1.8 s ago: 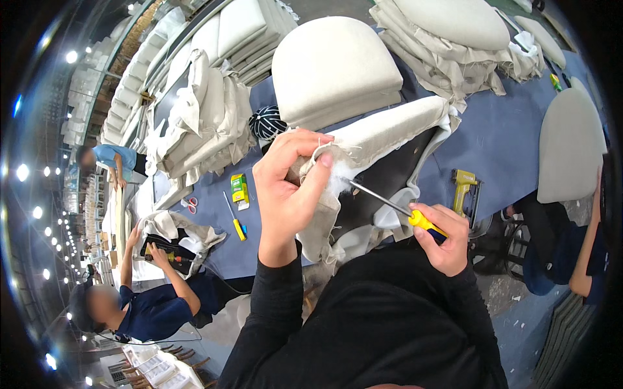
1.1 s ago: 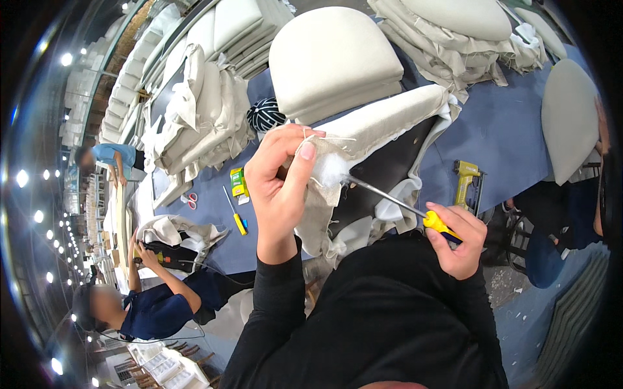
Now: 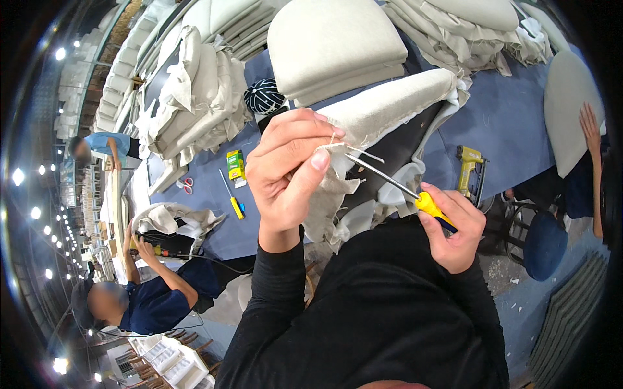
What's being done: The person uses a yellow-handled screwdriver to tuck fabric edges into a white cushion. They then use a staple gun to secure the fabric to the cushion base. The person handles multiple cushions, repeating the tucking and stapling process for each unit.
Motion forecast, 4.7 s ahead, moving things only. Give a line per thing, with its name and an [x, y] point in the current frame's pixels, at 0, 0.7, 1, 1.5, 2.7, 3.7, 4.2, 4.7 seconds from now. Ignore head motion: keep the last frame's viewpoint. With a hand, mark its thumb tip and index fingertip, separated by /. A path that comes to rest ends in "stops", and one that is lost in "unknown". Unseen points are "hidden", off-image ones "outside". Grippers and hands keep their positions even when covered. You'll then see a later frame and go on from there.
yellow-handled screwdriver: [419, 198] [414, 199] [404, 196] [418, 200] [438, 227] [457, 245] [458, 236] [471, 246]
cushion with loose beige fabric cover: [375, 156] [367, 145] [368, 145] [367, 146] [365, 155] [370, 162] [373, 145] [377, 160]
left hand: [325, 152]/[334, 139] [302, 122]/[309, 112] [314, 140]/[322, 123] [300, 129]/[306, 116] [349, 209]/[334, 125] [371, 214]/[354, 144] [370, 195]/[373, 179] [379, 227]/[363, 146]
right hand: [423, 214]/[425, 184] [418, 214]/[420, 184] [407, 213]/[410, 182] [422, 216]/[424, 187] [440, 241]/[442, 212] [451, 260]/[458, 232] [452, 250]/[462, 221] [465, 260]/[474, 232]

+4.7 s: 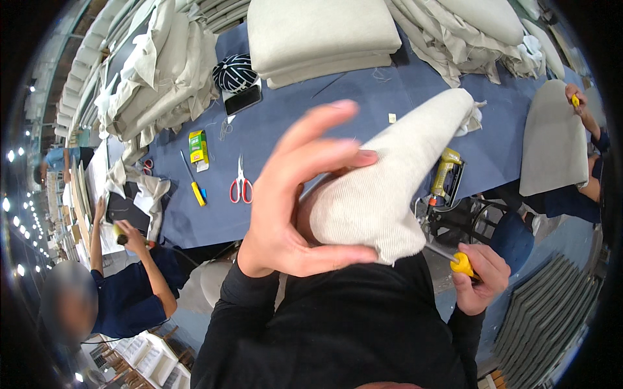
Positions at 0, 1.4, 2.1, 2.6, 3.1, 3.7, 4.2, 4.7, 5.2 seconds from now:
yellow-handled screwdriver: [457, 261] [482, 291] [511, 171] [508, 189] [505, 192] [505, 183] [460, 194] [460, 174] [470, 178]
cushion with loose beige fabric cover: [389, 180] [392, 197] [435, 209] [439, 209] [437, 214] [442, 214] [384, 197] [389, 223] [391, 223]
left hand: [379, 252]/[379, 164] [389, 279]/[415, 195] [401, 298]/[443, 248] [409, 307]/[438, 265] [407, 302]/[452, 288] [412, 290]/[456, 271] [334, 250]/[371, 181] [331, 335]/[396, 243] [378, 312]/[403, 226]
right hand: [450, 274]/[460, 246] [478, 304]/[492, 271] [510, 182]/[492, 175] [491, 194]/[483, 187] [486, 196]/[481, 189] [485, 184]/[481, 179] [445, 205]/[445, 183] [462, 181]/[442, 176] [468, 187]/[449, 173]

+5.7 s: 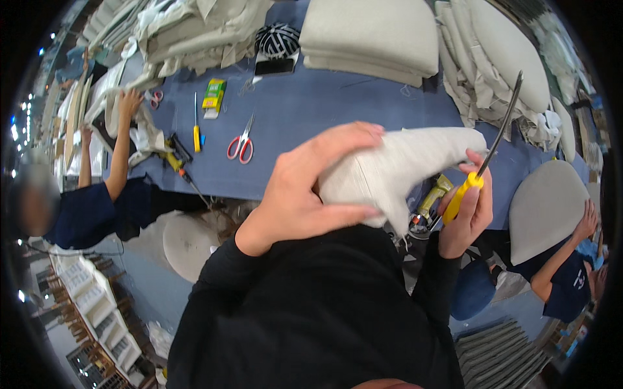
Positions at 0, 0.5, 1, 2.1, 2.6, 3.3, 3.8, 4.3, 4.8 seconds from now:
yellow-handled screwdriver: [477, 176] [395, 197] [377, 188] [449, 185] [451, 184] [474, 175] [439, 202] [440, 177] [463, 177]
cushion with loose beige fabric cover: [399, 170] [377, 136] [373, 132] [410, 141] [373, 154] [394, 155] [394, 138] [394, 149] [377, 159]
small wad of white stuffing: hidden hidden hidden [407, 184] [412, 150] [447, 147] [393, 153] hidden hidden
left hand: [368, 212]/[372, 138] [342, 100]/[343, 85] [317, 53]/[331, 70] [372, 88]/[391, 89] [403, 147]/[401, 132] [399, 160]/[398, 146] [374, 147]/[378, 134] [387, 177]/[411, 156] [319, 169]/[379, 124]
right hand: [475, 185]/[462, 169] [391, 207]/[397, 194] [371, 198]/[378, 182] [445, 191]/[408, 124] [439, 167]/[425, 140] [456, 151]/[450, 152] [413, 192]/[413, 186] [407, 161]/[397, 162] [440, 157]/[442, 154]

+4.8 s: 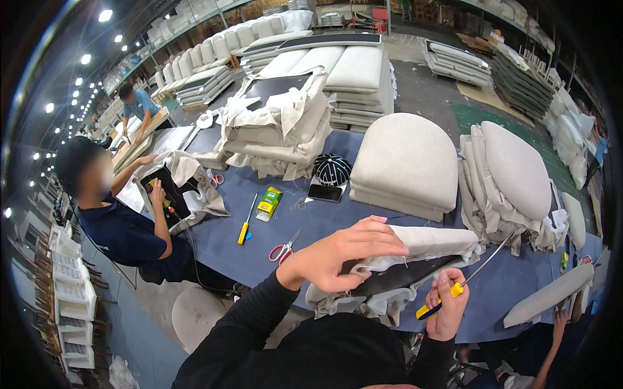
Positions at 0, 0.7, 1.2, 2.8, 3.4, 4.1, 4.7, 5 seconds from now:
yellow-handled screwdriver: [459, 287] [444, 294] [413, 267] [396, 303] [401, 306] [417, 341] [448, 385] outside
cushion with loose beige fabric cover: [397, 272] [402, 261] [413, 260] [408, 256] [407, 255] [410, 264] [421, 285] [420, 292]
left hand: [360, 276]/[401, 251] [388, 234]/[393, 231] [394, 252]/[397, 242] [382, 230]/[390, 225] [384, 219]/[389, 219] [382, 300]/[407, 240] [396, 340]/[433, 279] [395, 346]/[435, 289]
right hand: [442, 274]/[445, 273] [414, 284]/[425, 269] [394, 269]/[416, 252] [397, 312]/[399, 295] [401, 313]/[405, 295] [417, 346]/[418, 331] outside/[447, 371] outside/[447, 379]

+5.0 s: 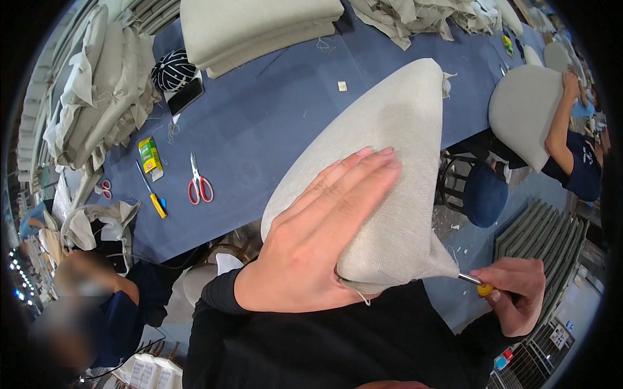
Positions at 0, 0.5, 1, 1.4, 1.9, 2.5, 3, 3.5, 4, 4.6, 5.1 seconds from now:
yellow-handled screwdriver: [483, 286] [485, 283] [454, 208] [442, 203] [451, 210] [586, 230] [515, 105] [496, 70] [510, 97] outside outside
cushion with loose beige fabric cover: [370, 175] [368, 181] [379, 162] [391, 164] [405, 169] [422, 173] [396, 186] [372, 158] [369, 147] [370, 116] [379, 102]
left hand: [381, 269]/[395, 167] [384, 264]/[392, 173] [370, 269]/[379, 182] [373, 266]/[406, 212] [401, 274]/[423, 242] [431, 252]/[477, 164] [440, 238]/[446, 131] [396, 192]/[387, 118] [365, 155]/[351, 85] [298, 45]/[293, 35] [342, 155]/[331, 155]
right hand: [483, 294]/[472, 273] [489, 289]/[475, 271] [452, 218]/[438, 218] [428, 226]/[375, 165] [438, 245]/[391, 172] [584, 248]/[593, 208] [513, 97]/[507, 84] [471, 54]/[478, 40] [503, 109]/[462, 64] outside outside

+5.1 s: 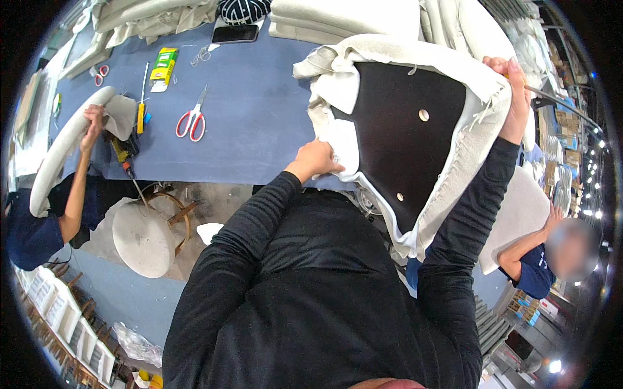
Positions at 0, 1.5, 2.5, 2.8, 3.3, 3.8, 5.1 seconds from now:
yellow-handled screwdriver: [529, 88] [498, 121] [493, 67] [380, 34] [336, 113] [419, 162] [409, 159]
cushion with loose beige fabric cover: [404, 136] [426, 174] [426, 146] [411, 149] [412, 147] stops
small wad of white stuffing: hidden hidden [525, 92] [431, 40] [383, 135] hidden hidden
left hand: [338, 165]/[328, 160] [514, 114]/[516, 107] [523, 86]/[520, 77] [429, 40]/[421, 15] [376, 133]/[371, 126] [440, 176]/[444, 157] [394, 162]/[394, 157]
right hand: [513, 63]/[497, 69] [485, 91]/[478, 92] [468, 185]/[505, 137] [444, 201]/[487, 163] [465, 191]/[482, 191] [480, 173]/[488, 174] [493, 168]/[496, 162]

